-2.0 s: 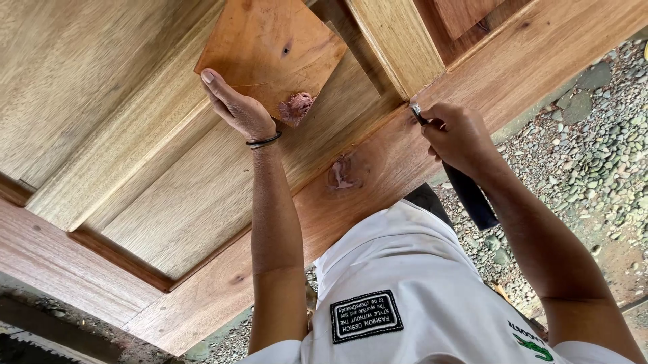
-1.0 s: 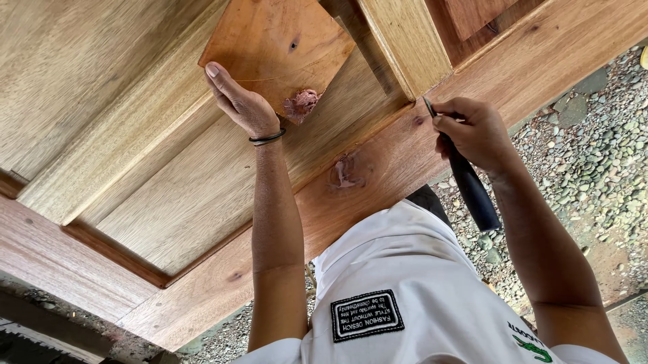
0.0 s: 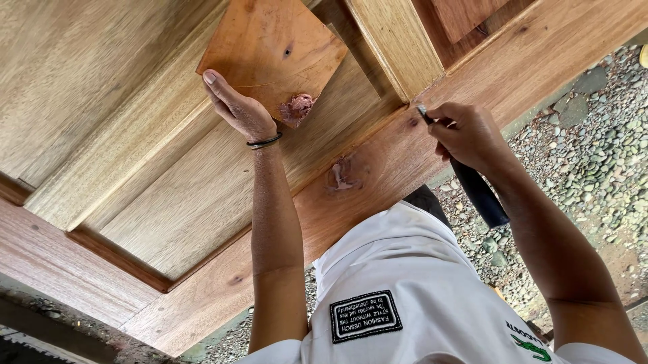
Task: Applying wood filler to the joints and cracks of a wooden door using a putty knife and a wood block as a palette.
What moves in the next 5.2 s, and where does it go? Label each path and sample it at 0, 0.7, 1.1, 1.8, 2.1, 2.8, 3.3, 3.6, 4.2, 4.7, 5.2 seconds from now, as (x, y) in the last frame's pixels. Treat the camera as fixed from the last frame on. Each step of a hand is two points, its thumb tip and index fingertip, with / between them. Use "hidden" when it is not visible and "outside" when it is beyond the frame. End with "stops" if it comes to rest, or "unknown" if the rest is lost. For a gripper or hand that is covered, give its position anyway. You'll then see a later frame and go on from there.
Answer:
narrow putty knife with dark handle: (460, 164) (432, 162) (458, 143) (446, 161) (446, 152) (448, 161) (451, 156) (454, 162) (454, 142) (495, 127) (497, 117)
right hand: (434, 130)/(429, 119) (422, 121)/(412, 124) (427, 106)/(420, 106) (423, 125)/(416, 118) (428, 128)/(421, 117) (425, 131)/(417, 120) (423, 117)/(417, 112) (423, 128)/(415, 125) (438, 115)/(428, 106) (431, 121)/(428, 108) (425, 121)/(426, 111)

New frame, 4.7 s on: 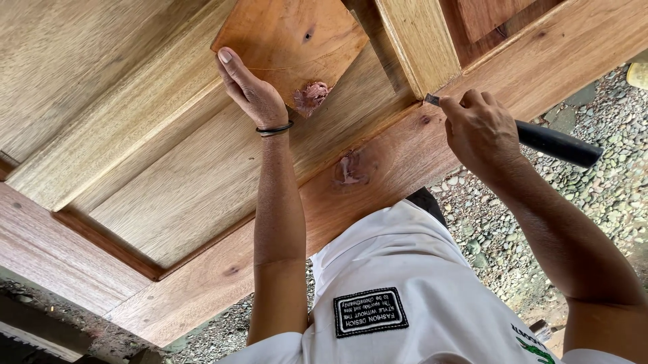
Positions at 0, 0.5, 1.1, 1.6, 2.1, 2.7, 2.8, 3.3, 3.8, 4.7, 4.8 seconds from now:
narrow putty knife with dark handle: (512, 128) (516, 119) (549, 104) (493, 140) (486, 138) (486, 148) (497, 137) (498, 133) (500, 139) (488, 132) (486, 131)
right hand: (448, 119)/(446, 105) (441, 118)/(442, 108) (468, 100)/(470, 101) (476, 107)/(471, 94) (465, 96)/(461, 95) (450, 113)/(446, 111) (465, 99)/(460, 100) (466, 98)/(459, 97) (458, 106)/(457, 110) (470, 107)/(464, 92) (468, 108)/(465, 95)

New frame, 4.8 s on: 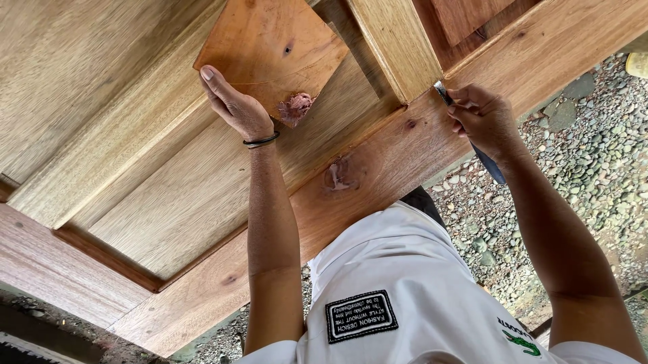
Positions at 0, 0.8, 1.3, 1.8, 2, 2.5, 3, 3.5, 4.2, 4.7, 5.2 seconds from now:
narrow putty knife with dark handle: (470, 132) (470, 144) (456, 150) (467, 144) (460, 152) (456, 143) (454, 142) (461, 149) (468, 144) (453, 155) (441, 164)
right hand: (451, 110)/(447, 98) (446, 102)/(445, 102) (433, 111)/(432, 116) (438, 106)/(438, 109) (432, 113)/(430, 117) (441, 115)/(436, 107) (439, 119)/(436, 107) (440, 107)/(437, 108) (438, 106)/(438, 107) (426, 116)/(424, 122) (415, 124)/(413, 130)

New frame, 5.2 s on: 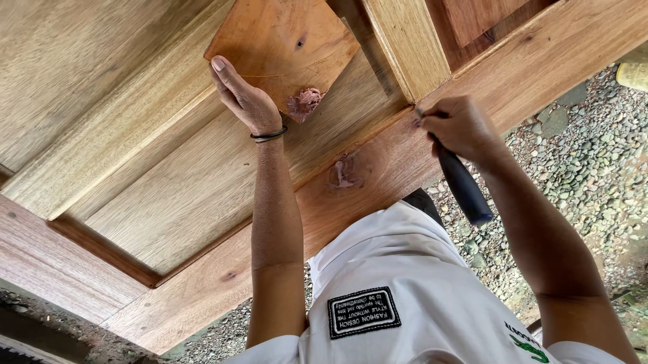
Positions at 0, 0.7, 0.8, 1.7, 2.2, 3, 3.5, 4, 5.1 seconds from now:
narrow putty knife with dark handle: (451, 165) (491, 150) (500, 141) (560, 91) (554, 86) (563, 85) (560, 88) (557, 92) (519, 122)
left hand: (220, 68)/(214, 59) (401, 126)/(404, 116) (425, 137)/(416, 113) (432, 123)/(422, 104) (419, 112)/(416, 106) (429, 112)/(427, 109) (422, 117)/(420, 106) (441, 119)/(424, 105) (311, 121)/(283, 122)
right hand: (425, 124)/(424, 130) (481, 115)/(477, 111) (490, 106)/(485, 103) (543, 59)/(541, 57) (532, 58)/(535, 59) (542, 57)/(544, 59) (540, 61)/(539, 61) (538, 66)/(536, 64) (492, 98)/(485, 96)

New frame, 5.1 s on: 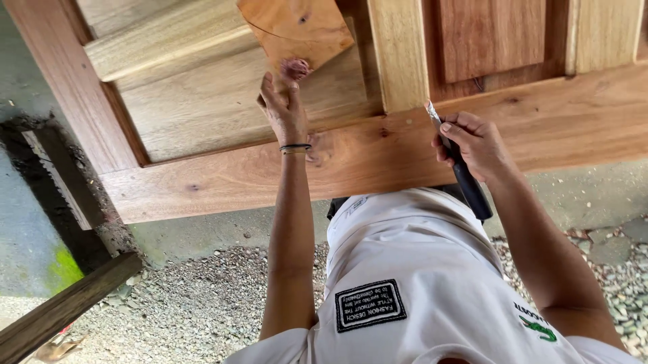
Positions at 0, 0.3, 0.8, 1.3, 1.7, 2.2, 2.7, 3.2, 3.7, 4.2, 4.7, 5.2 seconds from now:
orange wooden palette block with pink filler: (297, 23) (294, 24) (288, 27) (295, 27) (352, 33) (379, 26) (364, 49) (290, 131) (288, 138) (287, 147) stops
narrow putty knife with dark handle: (457, 161) (395, 124) (358, 116) (386, 161) (447, 163) (472, 149) (497, 137) (508, 123) (513, 64) (460, 27) (455, 29) (480, 24)
left hand: (292, 83)/(270, 73) (273, 67)/(259, 59) (258, 28)/(262, 40) (266, 54)/(266, 40) (323, 68)/(320, 59) (352, 66)/(346, 53) (345, 88)/(336, 84) (282, 164)/(272, 169) (280, 170)/(274, 175) (286, 187)/(269, 187) stops
right hand: (441, 128)/(437, 125) (366, 110)/(363, 97) (325, 107)/(330, 96) (351, 133)/(346, 125) (412, 134)/(403, 128) (435, 120)/(417, 108) (451, 127)/(432, 125) (467, 114)/(456, 110) (464, 97)/(456, 101) (445, 85)/(447, 95) (442, 90)/(446, 93) (444, 85)/(444, 90)

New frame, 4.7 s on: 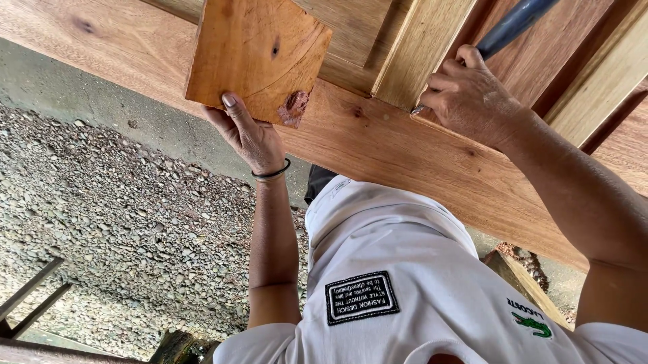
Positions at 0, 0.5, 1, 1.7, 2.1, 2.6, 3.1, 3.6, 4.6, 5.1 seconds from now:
orange wooden palette block with pink filler: (258, 55) (261, 54) (305, 49) (325, 46) (324, 46) (348, 44) (352, 43) (378, 41) (271, 67) (271, 69)
narrow putty knife with dark handle: (483, 52) (504, 64) (450, 139) (458, 145) (457, 143) (453, 152) (474, 140) (472, 143) (493, 52) (488, 49)
left hand: (228, 102)/(205, 89) (228, 101)/(204, 88) (258, 93)/(238, 89) (288, 88)/(265, 67) (294, 92)/(272, 72) (327, 104)/(314, 86) (321, 93)/(312, 76) (350, 103)/(339, 88) (255, 105)/(235, 91) (254, 105)/(236, 91)
right hand: (433, 101)/(435, 107) (438, 98)/(436, 102) (430, 119)/(414, 128) (397, 134)/(399, 124) (395, 128)/(404, 121) (387, 135)/(398, 137) (410, 121)/(419, 127) (403, 117)/(417, 132) (429, 100)/(440, 107) (423, 96)/(433, 103)

